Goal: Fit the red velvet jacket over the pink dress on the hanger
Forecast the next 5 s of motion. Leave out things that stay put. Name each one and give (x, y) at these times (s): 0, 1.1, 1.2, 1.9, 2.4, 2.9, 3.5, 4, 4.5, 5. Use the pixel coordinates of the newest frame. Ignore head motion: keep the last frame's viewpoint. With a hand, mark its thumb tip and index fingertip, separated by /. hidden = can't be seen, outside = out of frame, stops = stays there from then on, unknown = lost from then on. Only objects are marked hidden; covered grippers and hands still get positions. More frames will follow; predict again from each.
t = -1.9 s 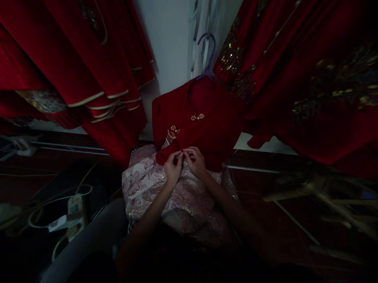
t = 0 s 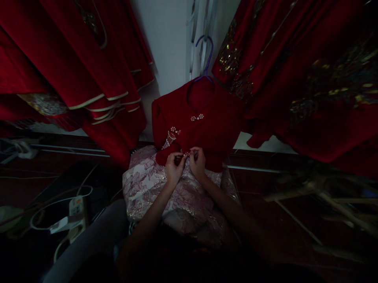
red velvet jacket: (200, 124) (200, 124) (199, 124) (200, 125) (201, 126) (201, 126) (202, 126) (202, 125) (193, 133) (197, 101)
left hand: (185, 156)/(182, 154) (177, 129)/(178, 129) (179, 129)/(178, 129) (186, 124)/(185, 123) (194, 117)/(194, 116) (194, 126)/(197, 118) (198, 122)/(199, 116) (200, 119)/(201, 118) (180, 108)/(179, 94) (155, 101)/(155, 95)
right hand: (192, 152)/(191, 150) (187, 154)/(190, 157) (188, 154)/(190, 156) (188, 154)/(190, 156) (188, 153)/(190, 156) (188, 153)/(190, 156) (188, 153)/(190, 156) (191, 152)/(193, 154) (191, 102)/(205, 97) (234, 100)/(233, 105)

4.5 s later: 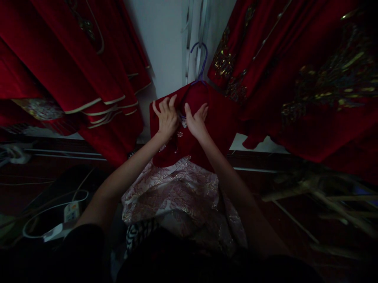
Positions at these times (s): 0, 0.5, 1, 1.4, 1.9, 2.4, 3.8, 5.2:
red velvet jacket: (190, 135) (193, 104) (193, 109) (158, 146) (160, 143) stops
pink brocade dress: (178, 193) (178, 193) (178, 193) (184, 175) (184, 175) (184, 175) (183, 179) (184, 174)
left hand: (177, 111)/(175, 97) (151, 104)/(152, 99) (153, 105)/(152, 110) (160, 151)/(155, 151) (169, 103)/(167, 93) (162, 104)/(162, 107) (187, 135)/(191, 132) (165, 108)/(164, 111)
right hand: (187, 105)/(201, 100) (229, 103)/(228, 107) unknown

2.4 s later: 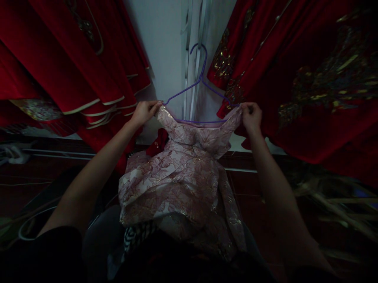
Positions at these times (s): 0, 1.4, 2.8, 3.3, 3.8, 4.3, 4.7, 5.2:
red velvet jacket: (158, 144) (158, 144) (158, 144) (158, 144) (158, 144) (160, 142) (156, 140) (149, 122)
left hand: (161, 105)/(161, 108) (186, 136)/(190, 133) (164, 109)/(163, 112) (152, 116)/(152, 117) (161, 106)/(160, 105) (163, 133)/(158, 131) (156, 129)/(156, 131) (170, 87)/(166, 89)
right hand: (245, 105)/(242, 106) (257, 117)/(255, 116) (239, 99)/(237, 98) (236, 100)/(239, 96) (234, 101)/(238, 96) unknown

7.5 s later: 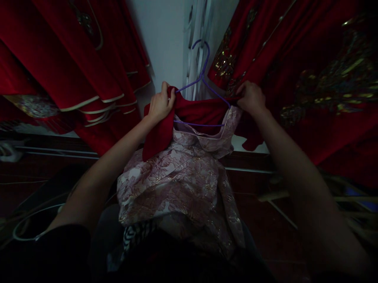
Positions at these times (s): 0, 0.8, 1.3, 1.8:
red velvet jacket: (186, 112) (194, 115) (194, 107) (196, 107)
left hand: (175, 91)/(173, 90) (177, 96)/(175, 97) (157, 100)/(157, 102) (156, 108)/(155, 110)
right hand: (241, 100)/(239, 93) (210, 116)/(211, 108) (235, 119)/(229, 110) (266, 117)/(258, 109)

